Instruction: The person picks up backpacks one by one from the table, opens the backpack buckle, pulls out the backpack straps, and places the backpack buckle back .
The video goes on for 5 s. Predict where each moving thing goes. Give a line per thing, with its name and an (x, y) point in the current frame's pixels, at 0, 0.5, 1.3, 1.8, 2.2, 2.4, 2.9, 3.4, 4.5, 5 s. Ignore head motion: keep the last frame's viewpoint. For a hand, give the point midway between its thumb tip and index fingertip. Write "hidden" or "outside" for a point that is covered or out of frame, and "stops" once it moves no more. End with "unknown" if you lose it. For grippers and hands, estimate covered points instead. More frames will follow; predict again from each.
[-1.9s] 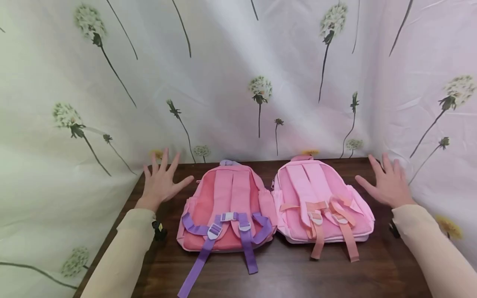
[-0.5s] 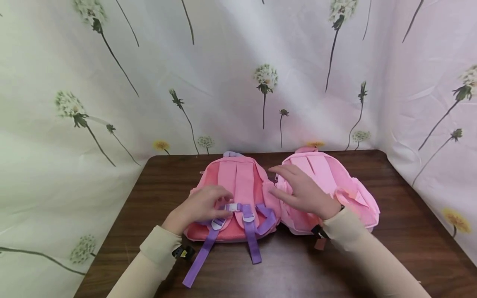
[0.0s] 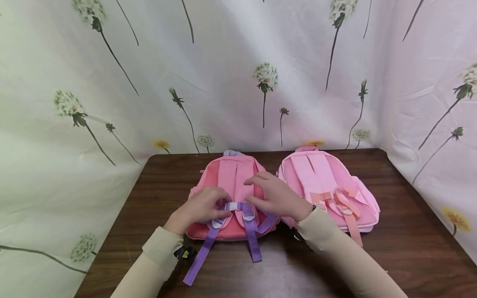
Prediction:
white plastic buckle clip: (231, 206) (231, 206) (232, 198) (233, 198) (233, 197) (232, 197) (232, 196) (231, 195) (226, 184) (227, 184)
left hand: (222, 209) (223, 209) (221, 202) (223, 201) (223, 200) (222, 200) (222, 198) (222, 198) (219, 187) (221, 187)
right hand: (235, 192) (229, 195) (224, 199) (227, 199) (228, 199) (228, 197) (229, 196) (230, 196) (230, 192) (222, 191)

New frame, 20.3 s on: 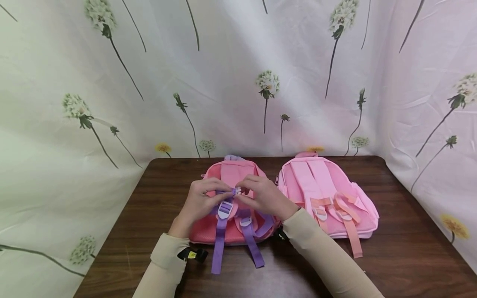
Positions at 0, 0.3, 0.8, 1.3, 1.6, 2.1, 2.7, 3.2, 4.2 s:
white plastic buckle clip: (238, 191) (238, 190) (239, 189) (240, 188) (239, 187) (239, 187) (243, 182) stops
left hand: (222, 192) (220, 191) (218, 188) (220, 179) (226, 186) (228, 188) (229, 194) (232, 195) (228, 192)
right hand: (226, 193) (227, 192) (229, 190) (229, 189) (229, 189) (227, 190) (231, 185) stops

